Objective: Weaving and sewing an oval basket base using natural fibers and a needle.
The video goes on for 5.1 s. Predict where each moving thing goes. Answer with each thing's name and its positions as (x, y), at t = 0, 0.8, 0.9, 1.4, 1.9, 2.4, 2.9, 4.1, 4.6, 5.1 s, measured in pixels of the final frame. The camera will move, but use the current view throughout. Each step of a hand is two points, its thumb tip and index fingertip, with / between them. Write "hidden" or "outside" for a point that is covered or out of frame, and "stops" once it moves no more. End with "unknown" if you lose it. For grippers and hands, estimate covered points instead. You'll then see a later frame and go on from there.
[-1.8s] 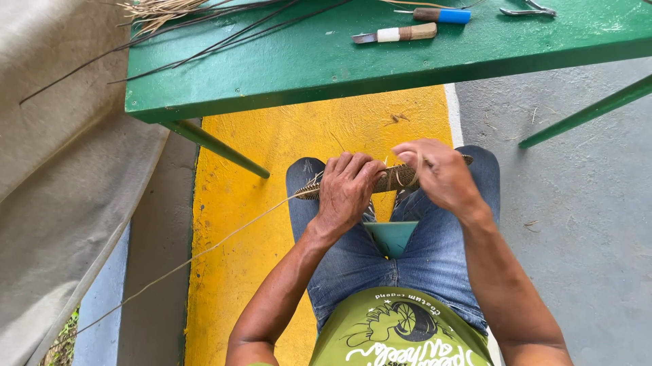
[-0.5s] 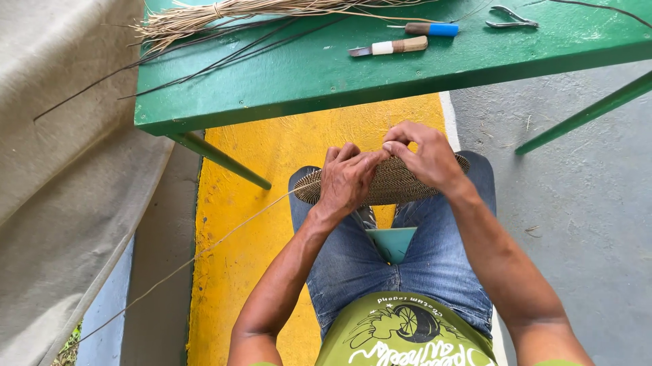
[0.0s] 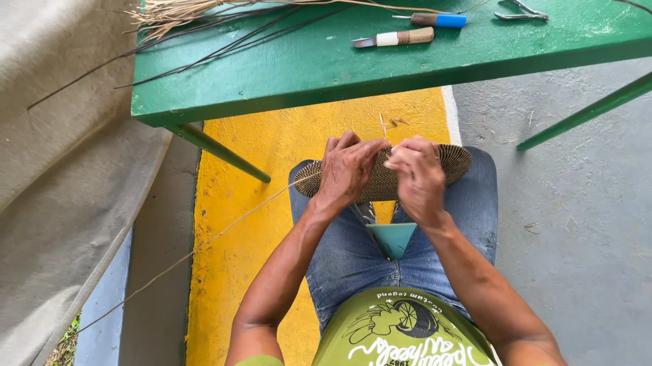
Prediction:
oval woven basket base: (383, 173) (380, 176) (381, 177) (383, 184) (381, 181) (381, 181) (381, 188) stops
short pale fiber sewing strand: (384, 129) (393, 189) (401, 177) (412, 174) (397, 170) (402, 152) (394, 120) (413, 188) (408, 166) (389, 139)
left hand: (377, 155)/(387, 141) (375, 165)/(374, 152) (371, 169)/(372, 159) (377, 180)/(373, 168) (379, 173)/(374, 165) (380, 168)/(379, 160) (376, 182)/(385, 165) (382, 186)/(380, 175) (385, 176)/(382, 166) (381, 180)/(384, 168)
right hand: (393, 156)/(395, 154) (444, 154)/(448, 145) (414, 150)/(411, 142) (393, 158)/(395, 151) (390, 156)/(387, 152) (390, 175)/(394, 166) (389, 151)/(392, 150) (390, 174)/(389, 165) (396, 182)/(398, 173) (386, 158)/(389, 156)

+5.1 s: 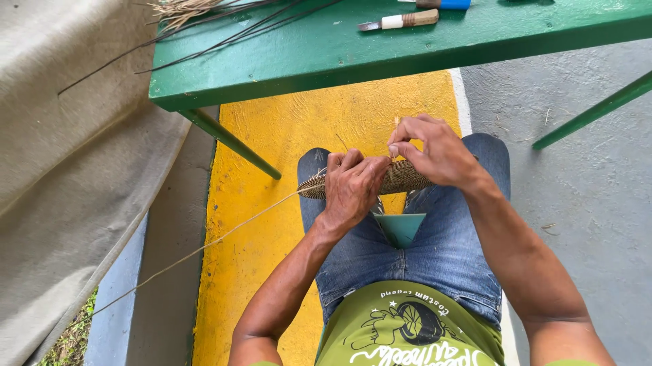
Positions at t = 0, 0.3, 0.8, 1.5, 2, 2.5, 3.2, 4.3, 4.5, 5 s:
short pale fiber sewing strand: (396, 130) (383, 135) (394, 148) (411, 200) (395, 179) (401, 205) (413, 178) (382, 139) (382, 137) (403, 186)
left hand: (387, 171)/(391, 159) (382, 170)/(395, 153) (386, 166)/(396, 150) (388, 179)/(390, 166) (386, 194)/(387, 180) (386, 196)/(389, 179) (386, 182)/(386, 169) (382, 171)/(394, 154) stops
right hand: (393, 149)/(397, 147) (396, 146)/(397, 140) (415, 163)/(420, 163) (448, 173)/(453, 162) (404, 172)/(406, 164) (401, 180)/(404, 172) (402, 167)/(400, 155) (403, 168)/(401, 162) (393, 171)/(395, 170) (431, 204)/(435, 208)

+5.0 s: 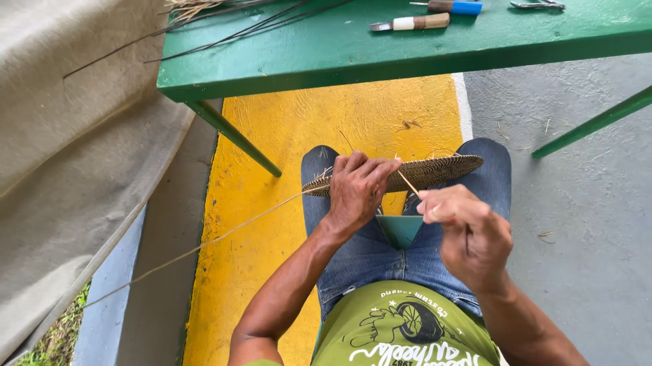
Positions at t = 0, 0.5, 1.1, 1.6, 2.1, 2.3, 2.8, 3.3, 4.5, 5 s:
short pale fiber sewing strand: (409, 183) (412, 182) (419, 183) (412, 177) (415, 181) (415, 186) (409, 173) (412, 173) (399, 139) (386, 142)
left hand: (389, 172)/(397, 157) (383, 184)/(381, 165) (382, 190)/(382, 173) (387, 187)/(388, 175) (370, 200)/(369, 187) (366, 201)/(367, 188) (365, 184)/(365, 175) (373, 186)/(367, 180) (379, 177)/(383, 166) (378, 175)/(394, 157)
right hand: (435, 202)/(439, 205) (408, 161)/(407, 150) (398, 174)/(400, 167) (395, 171)/(393, 167) (408, 189)/(399, 181) (408, 191)/(400, 186) (405, 177)/(395, 172) (403, 183)/(399, 176) (396, 160)/(397, 158) (402, 166)/(402, 159)

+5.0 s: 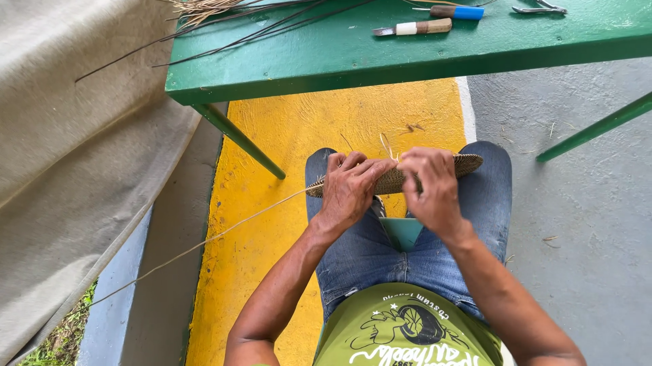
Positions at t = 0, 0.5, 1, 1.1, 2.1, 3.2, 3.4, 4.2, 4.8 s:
short pale fiber sewing strand: (387, 145) (395, 163) (401, 189) (412, 190) (404, 182) (393, 164) (398, 159) (387, 150) (397, 182)
left hand: (380, 178)/(395, 160) (379, 181)/(395, 161) (384, 182)/(383, 169) (382, 189)/(383, 178) (375, 197)/(370, 187) (377, 177)/(376, 166) (377, 176)/(377, 165) (375, 176)/(391, 158) (370, 182)/(388, 161)
right hand: (403, 169)/(403, 162) (408, 176)/(409, 176) (426, 179)/(433, 175) (415, 169)/(413, 160) (395, 178)/(390, 174) (398, 182)/(403, 167) (396, 180)/(400, 171) (403, 159)/(404, 152) (419, 179)/(418, 178)

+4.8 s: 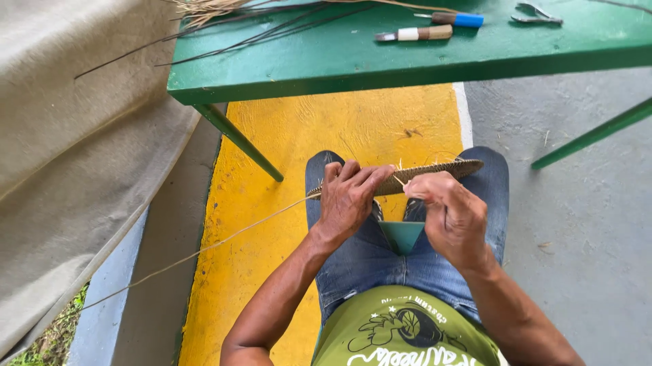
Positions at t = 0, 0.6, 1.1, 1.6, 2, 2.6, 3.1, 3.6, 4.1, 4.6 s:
short pale fiber sewing strand: (400, 182) (404, 170) (401, 172) (400, 173) (398, 166) (386, 155) (397, 176) (399, 182) (402, 174) (403, 189)
left hand: (372, 183)/(391, 162) (373, 185)/(388, 167) (379, 183)/(384, 168) (380, 185)/(386, 169) (383, 184)/(388, 171) (377, 181)/(394, 167) (379, 184)/(394, 167) (372, 189)/(385, 174) (380, 187)/(380, 172) (379, 199)/(371, 190)
right hand: (422, 180)/(421, 178) (399, 159)/(398, 150) (395, 163)/(396, 155) (400, 172)/(395, 163) (398, 176)/(403, 171) (401, 162)/(401, 153) (410, 185)/(412, 186) (405, 163)/(408, 153) (394, 165)/(396, 157) (393, 187)/(390, 180)

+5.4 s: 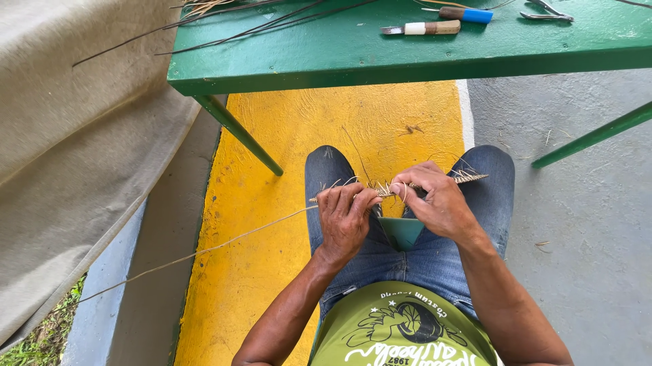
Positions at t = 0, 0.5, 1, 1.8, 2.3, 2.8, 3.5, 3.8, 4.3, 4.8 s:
oval woven basket base: (396, 190) (397, 189) (397, 190) (397, 191) (400, 186) (399, 184) (397, 170) (397, 171) stops
short pale fiber sewing strand: (404, 191) (405, 193) (400, 191) (402, 192) (399, 185) (396, 175) (385, 150) (384, 150) (387, 177) (385, 166)
left hand: (380, 200)/(373, 192) (382, 202)/(375, 195) (380, 202)/(374, 194) (385, 203)/(371, 202) (381, 197)/(380, 185) (381, 187)/(382, 182) (373, 176)/(392, 159) (374, 177)/(391, 158) (376, 174)/(377, 162) (375, 176)/(378, 165)
right hand: (394, 190)/(394, 185) (397, 193)/(394, 185) (402, 196)/(400, 185) (404, 200)/(404, 189) (402, 194)/(403, 183) (398, 183)/(402, 177) (399, 153)/(398, 146) (389, 170)/(395, 165) (390, 187)/(399, 174) (393, 158)/(397, 148)

